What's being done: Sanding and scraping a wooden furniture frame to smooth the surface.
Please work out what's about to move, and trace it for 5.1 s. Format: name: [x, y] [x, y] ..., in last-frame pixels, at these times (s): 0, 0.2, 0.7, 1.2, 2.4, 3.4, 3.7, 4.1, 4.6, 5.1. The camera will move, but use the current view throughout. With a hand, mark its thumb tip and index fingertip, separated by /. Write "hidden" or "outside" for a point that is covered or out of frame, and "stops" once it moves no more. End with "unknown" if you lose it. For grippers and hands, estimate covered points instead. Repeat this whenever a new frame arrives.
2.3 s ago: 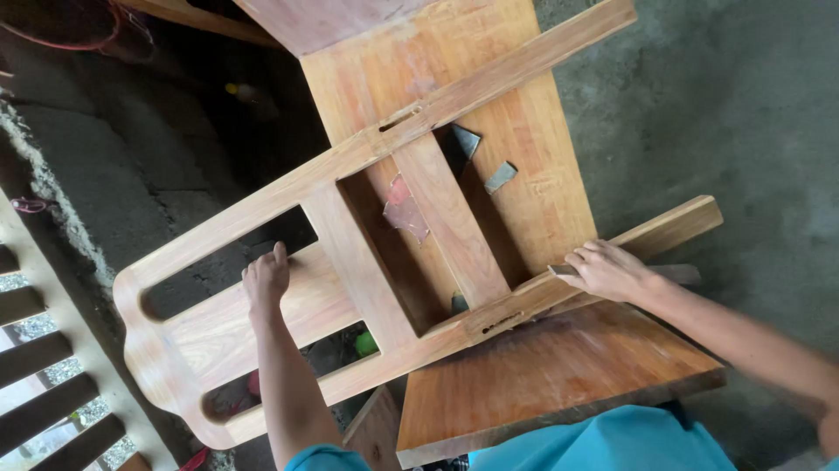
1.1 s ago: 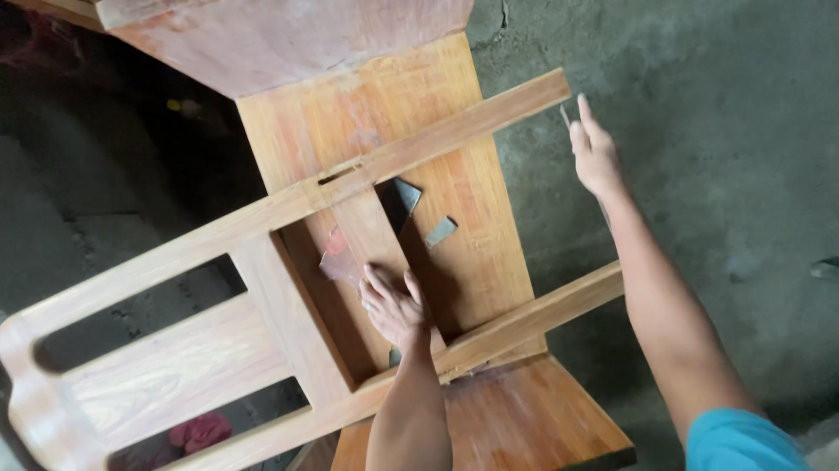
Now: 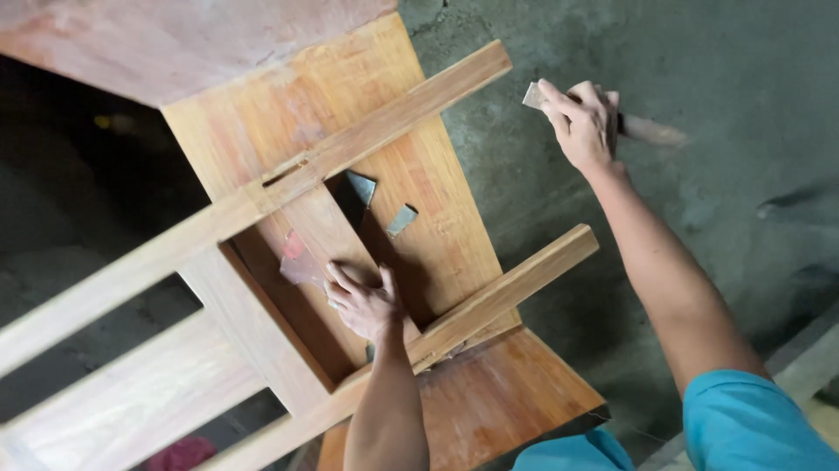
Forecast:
long flat sanding stick: [606, 119] [579, 93] [473, 73] [497, 77] [489, 82] [522, 73] [626, 66] [512, 157] [490, 146] [472, 145]
right hand: [545, 107]/[539, 87] [513, 109]/[507, 90] [404, 112]/[399, 117] [427, 117]/[442, 116] [428, 121]/[418, 119] [453, 97]/[466, 85] [563, 60]/[566, 34] [501, 106]/[512, 85] [477, 102]/[497, 73] [474, 94]/[501, 78]

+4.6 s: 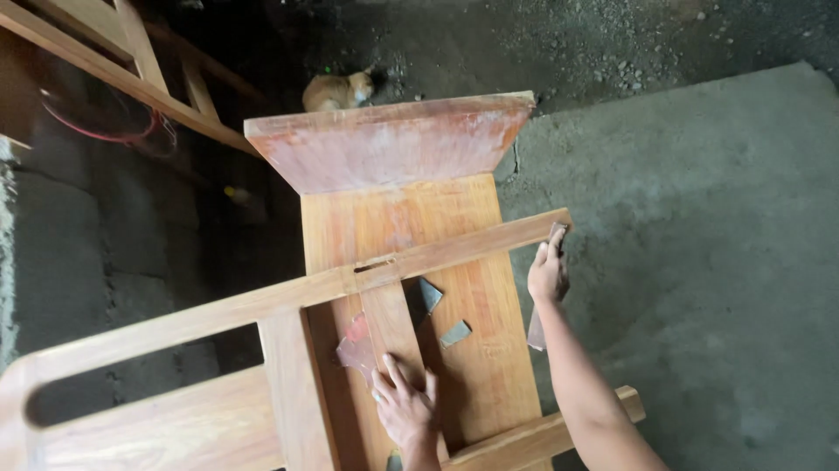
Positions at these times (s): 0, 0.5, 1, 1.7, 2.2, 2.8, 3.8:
long flat sanding stick: [547, 285] [531, 281] [492, 299] [529, 276] [527, 272] [524, 287] [542, 273]
left hand: [428, 374]/[385, 358] [433, 373]/[389, 357] [433, 373]/[389, 356] [449, 372]/[405, 355] [448, 374]/[403, 356] [437, 384]/[392, 369] [445, 380]/[399, 365]
right hand: [542, 248]/[561, 231] [540, 242]/[563, 235] [498, 260]/[519, 246] [555, 238]/[573, 234] [547, 235]/[560, 227] [547, 251]/[563, 248] [563, 236]/[579, 230]

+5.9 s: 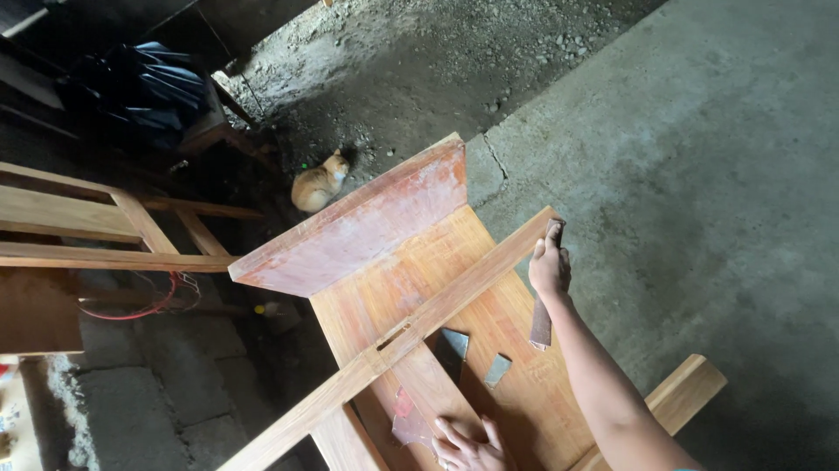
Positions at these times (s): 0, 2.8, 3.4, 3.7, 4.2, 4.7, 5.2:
long flat sanding stick: [547, 284] [508, 339] [505, 321] [523, 299] [516, 312] [514, 314] [503, 319]
right hand: [540, 243]/[557, 227] [496, 299]/[504, 264] [495, 283]/[501, 254] [524, 256]/[539, 237] [515, 266]/[533, 249] [508, 271]/[521, 253] [498, 276]/[509, 253]

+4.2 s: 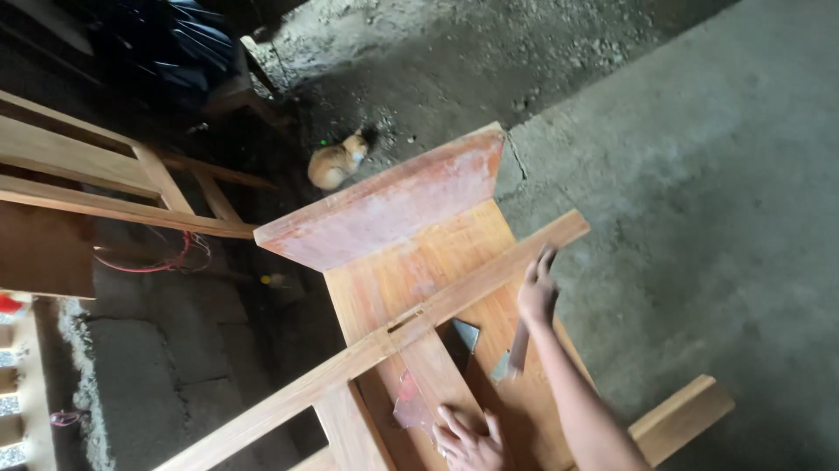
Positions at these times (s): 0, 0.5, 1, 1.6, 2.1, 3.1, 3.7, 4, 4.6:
long flat sanding stick: [530, 311] [527, 313] [517, 318] [534, 296] [535, 301] [518, 339] [554, 288] [549, 308] [510, 370]
right hand: [533, 265]/[552, 250] [525, 270]/[539, 253] [515, 274]/[529, 252] [538, 253]/[554, 236] [536, 258]/[552, 241] [507, 290]/[515, 269] [563, 246]/[580, 236] [551, 264]/[566, 248] [485, 325]/[489, 298]

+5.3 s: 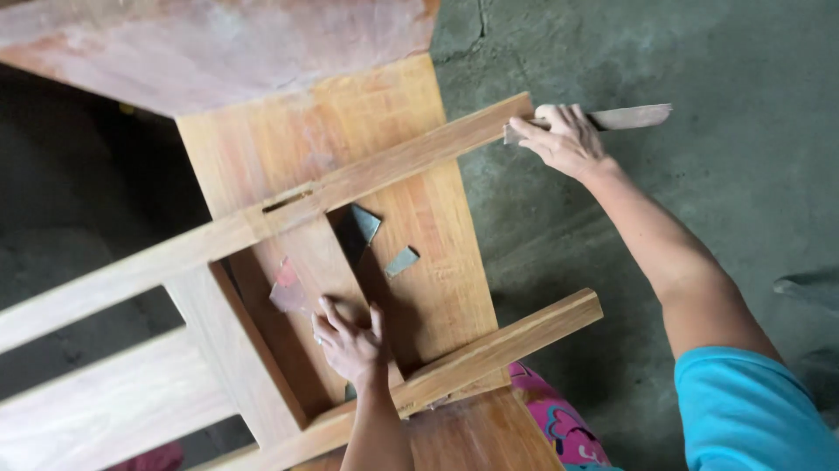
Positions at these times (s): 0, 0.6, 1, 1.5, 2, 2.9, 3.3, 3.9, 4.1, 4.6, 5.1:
long flat sanding stick: [590, 123] [475, 154] [753, 144] [606, 130] [564, 102] [407, 152] [639, 91] [400, 177] [463, 142] [512, 105] [397, 187]
right hand: [525, 142]/[513, 122] [421, 182]/[398, 171] [666, 98]/[671, 126] [536, 158]/[520, 128] [529, 137]/[502, 116] [366, 197]/[333, 188] [577, 106]/[564, 85] [336, 203]/[327, 198] [398, 171]/[388, 168] [468, 134]/[453, 129] [355, 223]/[338, 211]

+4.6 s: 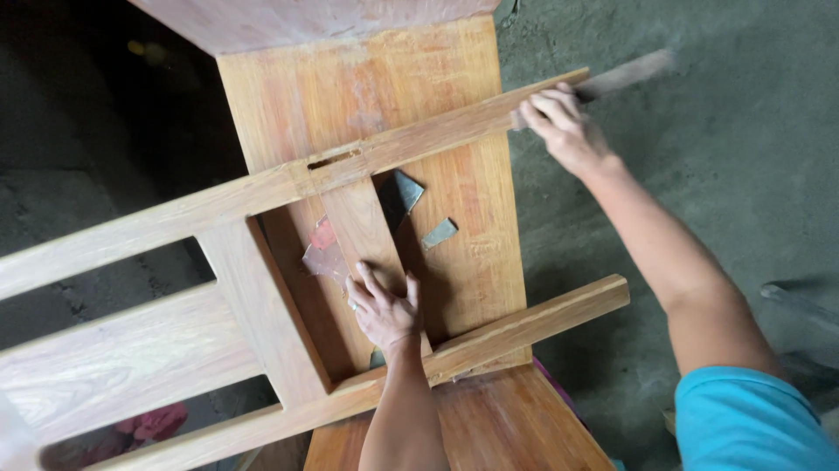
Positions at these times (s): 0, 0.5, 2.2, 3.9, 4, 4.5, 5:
long flat sanding stick: [593, 89] [461, 159] [607, 191] [645, 169] [646, 174] [585, 121] [605, 158]
left hand: [409, 275]/[359, 263] [411, 294]/[364, 280] unknown
right hand: [537, 113]/[523, 107] [409, 191]/[395, 176] [594, 138]/[612, 115] [613, 115]/[612, 110] [621, 135]/[636, 109] [545, 121]/[543, 101] [581, 126]/[592, 89]

